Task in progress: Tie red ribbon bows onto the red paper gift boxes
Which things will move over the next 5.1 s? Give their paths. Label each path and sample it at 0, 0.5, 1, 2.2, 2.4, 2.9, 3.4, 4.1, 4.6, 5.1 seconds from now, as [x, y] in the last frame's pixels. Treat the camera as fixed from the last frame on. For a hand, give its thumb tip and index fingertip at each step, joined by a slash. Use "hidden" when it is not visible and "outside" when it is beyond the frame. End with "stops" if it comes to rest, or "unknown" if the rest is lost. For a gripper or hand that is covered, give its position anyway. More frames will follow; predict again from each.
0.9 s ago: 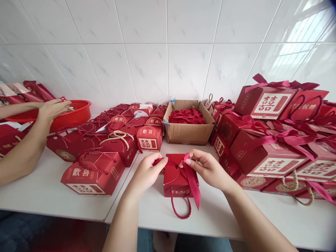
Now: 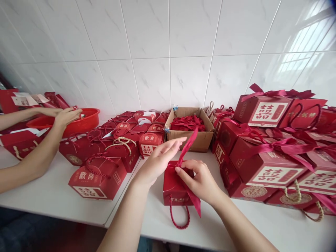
red satin ribbon: [181, 165] [181, 165] [177, 167] [181, 169] [180, 168] [180, 171] [177, 175] [177, 176] [174, 185] [174, 186]
left hand: [179, 144]/[185, 143] [177, 168]/[172, 172] [176, 169]/[173, 169] [173, 167]/[176, 169] [174, 166]/[175, 162] [176, 172]/[178, 172] [171, 172]/[176, 174] [171, 174]/[175, 176] [170, 171]/[177, 177] [169, 176]/[173, 176]
right hand: [177, 170]/[177, 178] [181, 167]/[184, 167] [181, 168]/[178, 167] [179, 168]/[179, 177] [179, 167]/[178, 177] [180, 165]/[178, 177] [187, 169]/[184, 170] [181, 174]/[178, 172] [187, 178]/[172, 188] [187, 179]/[172, 190]

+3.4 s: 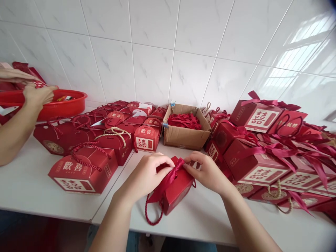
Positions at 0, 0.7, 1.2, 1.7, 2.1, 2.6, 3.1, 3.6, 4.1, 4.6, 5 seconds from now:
red satin ribbon: [175, 170] [176, 171] [173, 180] stops
left hand: [169, 167]/[175, 169] [170, 168]/[174, 171] [169, 166]/[175, 172] [167, 171]/[172, 171] [164, 173]/[169, 172] [163, 170]/[169, 170] [167, 171]/[170, 173] [174, 164]/[172, 177] [169, 172]/[171, 176] [172, 169]/[174, 175] [167, 169]/[174, 169]
right hand: [186, 164]/[182, 165] [181, 169]/[177, 167] [186, 173]/[171, 183] [186, 175]/[170, 185] [186, 175]/[171, 186] [186, 176]/[171, 184] [186, 176]/[175, 186] [185, 176]/[173, 186] [185, 176]/[173, 187] [186, 176]/[172, 186] [186, 177]/[175, 188]

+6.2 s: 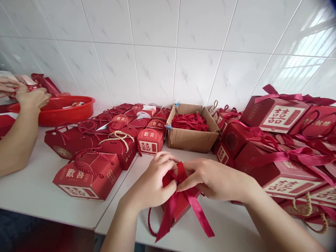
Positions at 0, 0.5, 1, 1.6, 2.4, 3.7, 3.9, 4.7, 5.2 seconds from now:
small red gift box with red cord handles: [180, 197] [180, 197] [181, 196] [182, 194] [185, 194] [187, 197] [187, 197] stops
red satin ribbon: [178, 192] [179, 190] [183, 183] [185, 185] [187, 183] [190, 184] [189, 182] [188, 189] [189, 188]
left hand: [170, 180]/[175, 181] [178, 174]/[179, 176] [184, 169]/[175, 178] [185, 180]/[170, 179] [187, 177]/[169, 180] [190, 180]/[171, 180] [189, 175]/[177, 184] [191, 185]/[176, 185] [191, 187]/[176, 188]
right hand: [194, 186]/[176, 197] [192, 184]/[180, 196] [192, 174]/[189, 177] [195, 173]/[191, 180] [199, 171]/[194, 176] [201, 166]/[200, 175] [200, 170]/[196, 177] [200, 176]/[206, 182] [200, 173]/[210, 178]

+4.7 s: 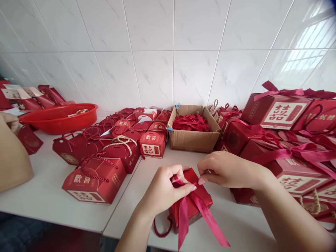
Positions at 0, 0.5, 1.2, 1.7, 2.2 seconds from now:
red satin ribbon: [192, 190] [192, 189] [184, 192] [186, 195] [189, 195]
left hand: [194, 186]/[180, 187] [194, 188]/[179, 189] [176, 162]/[175, 184] [179, 162]/[176, 180] [177, 162]/[173, 182]
right hand: [203, 177]/[209, 183] [203, 173]/[212, 178] [186, 189]/[194, 192] [189, 193]/[197, 195] [189, 192]/[196, 193]

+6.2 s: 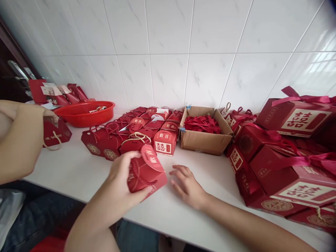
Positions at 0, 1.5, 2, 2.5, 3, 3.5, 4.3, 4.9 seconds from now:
small red gift box with red cord handles: [147, 173] [178, 169] stops
red satin ribbon: hidden hidden hidden [206, 123] [220, 126] [205, 158] [208, 161] [207, 157]
right hand: [173, 182]/[170, 176] [199, 132]/[201, 131] [198, 133]/[201, 134] [208, 121]/[207, 119] [231, 122]/[222, 117] [217, 153]/[198, 154] [222, 148]/[206, 153] [221, 141]/[208, 152]

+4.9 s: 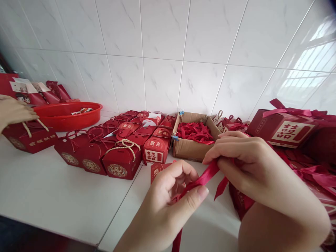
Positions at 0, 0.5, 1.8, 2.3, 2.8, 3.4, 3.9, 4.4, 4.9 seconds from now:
small red gift box with red cord handles: [164, 178] [164, 178] [164, 178] [164, 178] [164, 178] [164, 178] [164, 178] [172, 189] [174, 189]
red satin ribbon: [205, 176] [199, 173] [190, 170] [188, 170] [182, 175] [201, 184] [209, 184] stops
left hand: [209, 186]/[199, 189] [190, 166]/[179, 186] [140, 206]/[127, 224] unknown
right hand: [219, 158]/[206, 170] [218, 158]/[210, 172] [233, 136]/[222, 138] [242, 134]/[228, 136] [218, 140]/[205, 136] [174, 176]/[175, 173] [194, 160]/[199, 168] [190, 170]/[203, 173] [187, 171]/[201, 171]

